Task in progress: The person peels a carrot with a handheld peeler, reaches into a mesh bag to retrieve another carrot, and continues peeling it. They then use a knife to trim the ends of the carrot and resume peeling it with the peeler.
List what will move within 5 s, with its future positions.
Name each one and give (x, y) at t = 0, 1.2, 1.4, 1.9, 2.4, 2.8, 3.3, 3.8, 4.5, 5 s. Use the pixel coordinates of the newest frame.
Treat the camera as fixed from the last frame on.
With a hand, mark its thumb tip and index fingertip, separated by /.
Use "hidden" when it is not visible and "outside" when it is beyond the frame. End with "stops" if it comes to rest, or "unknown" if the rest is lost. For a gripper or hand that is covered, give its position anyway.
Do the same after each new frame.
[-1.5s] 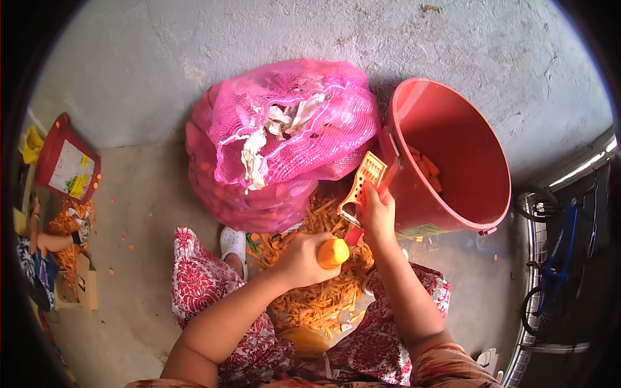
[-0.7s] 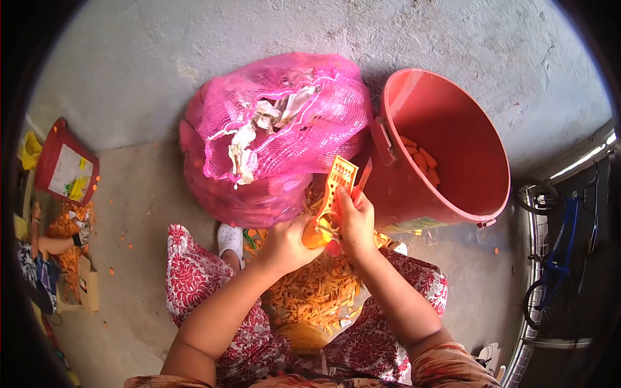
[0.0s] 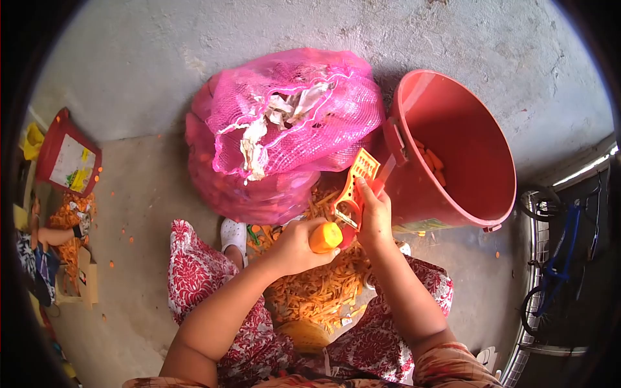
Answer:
peeled carrot: (325, 238) (308, 230) (281, 221) (294, 228) (320, 265) (325, 270) (308, 276) (383, 194) (430, 180) (430, 180)
orange peeler with grater: (356, 184) (354, 196) (358, 201) (358, 225) (393, 225) (402, 207) (369, 222) (352, 261) (342, 267) (321, 269)
red-handled knife: (374, 192) (372, 199) (371, 209) (371, 224) (413, 226) (412, 216) (377, 216) (365, 239) (347, 269) (332, 274)
left hand: (336, 251)/(332, 233) (338, 246)/(331, 235) (330, 241)/(322, 231) (343, 253)/(333, 229) (359, 255)/(372, 281) (365, 263)/(372, 293) (362, 293)/(354, 289) (428, 246)/(434, 208) (278, 102)/(280, 94) (251, 120)/(248, 104)
right hand: (363, 177)/(357, 180) (360, 194)/(357, 196) (362, 203)/(362, 207) (365, 226)/(370, 226) (401, 218)/(395, 218) (404, 205)/(399, 209) (376, 219)/(382, 221) (359, 259)/(360, 256) (347, 272)/(351, 268) (328, 273)/(337, 270)

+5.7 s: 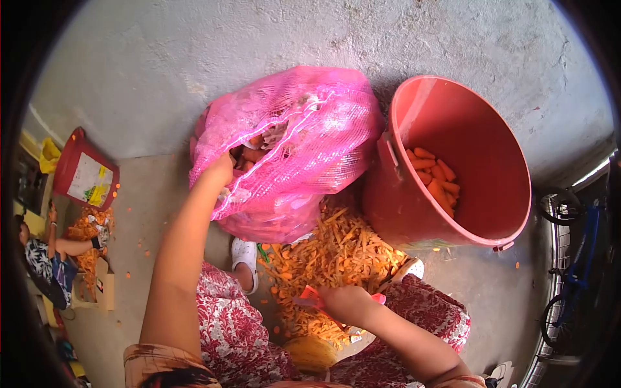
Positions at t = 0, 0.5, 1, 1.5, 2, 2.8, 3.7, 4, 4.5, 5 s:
thick blemished carrot: hidden hidden hidden (272, 179) (272, 179) (293, 163) (287, 156) (275, 211) (289, 216) (285, 206)
orange peeler with grater: (312, 298) (307, 299) (295, 297) (291, 296) (291, 295) (288, 293) (316, 276) (355, 208) (362, 181) (319, 225)
red-handled knife: (321, 303) (318, 304) (306, 302) (303, 300) (303, 300) (299, 298) (322, 274) (377, 213) (377, 203) (330, 225)
left hand: (227, 163)/(226, 149) (249, 164)/(249, 164) (267, 177)/(267, 164) (272, 199)/(273, 189) (270, 213)/(267, 207) (302, 180)/(302, 171) (291, 174)/(284, 167) (252, 219)/(291, 197) (278, 198)/(308, 206) (273, 187)/(292, 181)
right hand: (326, 304)/(332, 298) (326, 307)/(326, 299) (307, 304)/(313, 298) (301, 301)/(311, 296) (314, 307)/(311, 296) (303, 301)/(306, 294) (325, 281)/(330, 275) (354, 214)/(355, 208) (359, 187)/(360, 184) (332, 232)/(341, 228)

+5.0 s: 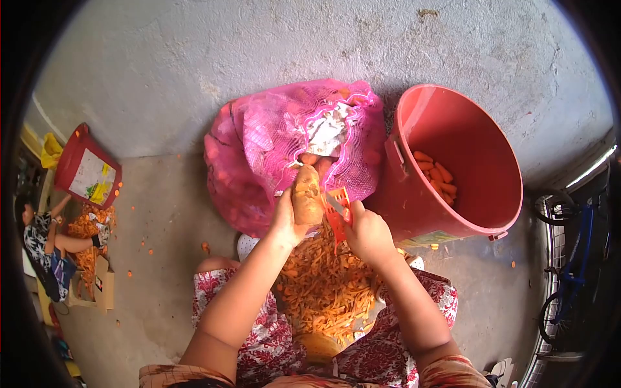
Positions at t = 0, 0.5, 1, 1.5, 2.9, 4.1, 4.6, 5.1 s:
thick blemished carrot: (307, 196) (306, 194) (314, 196) (327, 202) (329, 205) (330, 221) (329, 231) (326, 243)
orange peeler with grater: (337, 213) (334, 228) (332, 236) (336, 236) (343, 220) (346, 210) (347, 215) (345, 221)
red-handled knife: (346, 213) (341, 223) (336, 231) (339, 233) (347, 222) (350, 217) (352, 221) (352, 229)
left hand: (297, 179)/(312, 174) (290, 176)/(308, 176) (302, 181)/(314, 185) (314, 190)/(327, 193) (310, 200)/(331, 201) (315, 213)/(337, 219) (322, 217)/(335, 230) (320, 227)/(333, 241)
right hand: (348, 219)/(356, 215) (343, 226)/(354, 225) (339, 234)/(351, 230) (340, 236)/(353, 230) (347, 225)/(357, 222) (353, 224)/(360, 220) (353, 225)/(362, 221) (352, 234)/(361, 231)

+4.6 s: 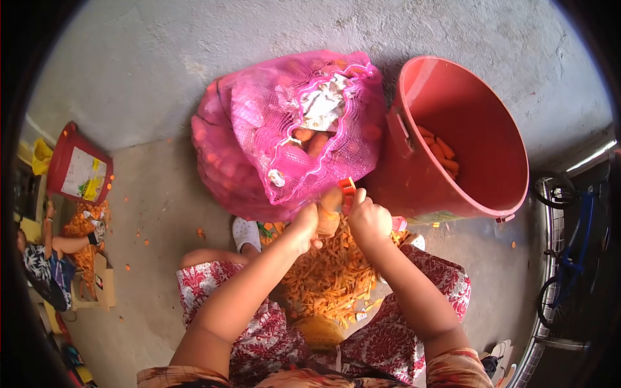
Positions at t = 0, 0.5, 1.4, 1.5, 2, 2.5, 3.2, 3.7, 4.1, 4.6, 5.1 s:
thick blemished carrot: (328, 212) (325, 226) (346, 264) (332, 237) (315, 199) (315, 194) (318, 208) (310, 197) (317, 203) (325, 205) (334, 218)
orange peeler with grater: (347, 194) (346, 201) (365, 183) (367, 184) (346, 206) (327, 225) (341, 203) (338, 223) (339, 252) (342, 248) (340, 257)
red-handled knife: (353, 201) (353, 209) (369, 187) (369, 188) (353, 206) (330, 221) (340, 210) (349, 215) (347, 235) (350, 233) (345, 242)
left hand: (320, 197)/(334, 210) (318, 208)/(333, 222) (347, 272)/(339, 260) (334, 254)/(330, 238) (301, 203)/(314, 205) (298, 191)/(311, 199) (311, 204)/(318, 209) (291, 191)/(309, 199) (293, 188)/(309, 194) (304, 192)/(321, 192) (315, 201)/(331, 202)
right hand: (354, 205)/(363, 201) (353, 215)/(363, 211) (370, 186)/(380, 186) (370, 189)/(382, 188) (353, 210)/(365, 207) (333, 226)/(345, 224) (347, 206)/(359, 207) (335, 213)/(345, 222) (332, 243)/(335, 253) (336, 234)/(333, 248) (331, 248)/(322, 253)

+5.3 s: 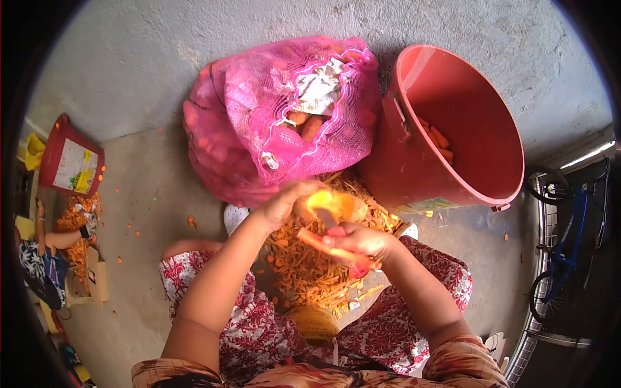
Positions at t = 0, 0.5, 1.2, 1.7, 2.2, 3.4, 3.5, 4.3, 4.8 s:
thick blemished carrot: (332, 207) (318, 168) (325, 202) (334, 211) (321, 207) (331, 215) (329, 213) (327, 198) (325, 199)
orange peeler with grater: (332, 248) (343, 210) (340, 174) (405, 140) (338, 179) (404, 142) (395, 148) (341, 175) (339, 172)
red-handled knife: (336, 232) (356, 204) (365, 176) (423, 155) (361, 189) (421, 156) (416, 161) (367, 179) (367, 169)
left hand: (316, 189)/(333, 195) (298, 164)/(316, 170) (312, 171)/(335, 182) (316, 187)/(341, 211) (316, 179)/(339, 190) (315, 189)/(341, 203) (314, 188)/(340, 201) (312, 177)/(334, 177) (313, 173)/(335, 179)
right hand: (319, 244)/(312, 247) (342, 206)/(340, 209) (342, 167)/(346, 160) (407, 133)/(406, 136) (339, 175)/(347, 172) (398, 141)/(394, 141) (401, 139)/(397, 138) (347, 167)/(344, 162) (345, 163)/(344, 158)

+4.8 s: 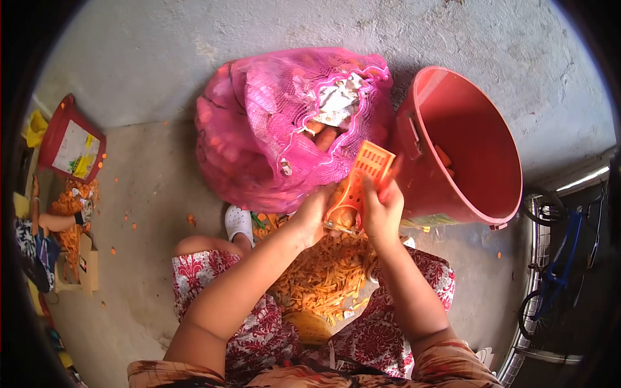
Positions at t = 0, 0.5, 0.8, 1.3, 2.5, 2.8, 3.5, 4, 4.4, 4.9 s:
thick blemished carrot: (342, 209) (340, 222) (334, 207) (344, 203) (351, 231) (360, 227) (351, 227) (349, 224) (360, 234) (349, 227)
orange peeler with grater: (360, 184) (421, 164) (390, 177) (375, 186) (370, 199) (430, 166) (374, 198) (374, 196) (423, 166) (371, 195)
red-handled knife: (386, 184) (439, 176) (412, 178) (398, 199) (391, 214) (447, 180) (393, 212) (393, 213) (441, 178) (390, 207)
left hand: (332, 183)/(352, 191) (337, 198)/(354, 204) (329, 181)/(349, 191) (340, 183)/(364, 184) (361, 195)/(378, 202) (357, 199)/(378, 213) (355, 192)/(374, 202) (344, 187)/(366, 193) (354, 204)/(374, 216) (351, 190)/(370, 199)
right hand: (367, 177)/(365, 172) (428, 157)/(423, 158) (399, 169)/(392, 168) (377, 183)/(386, 168) (373, 200)/(384, 182) (434, 161)/(437, 156) (385, 190)/(396, 177) (379, 193)/(391, 177) (429, 164)/(435, 159) (373, 194)/(383, 180)

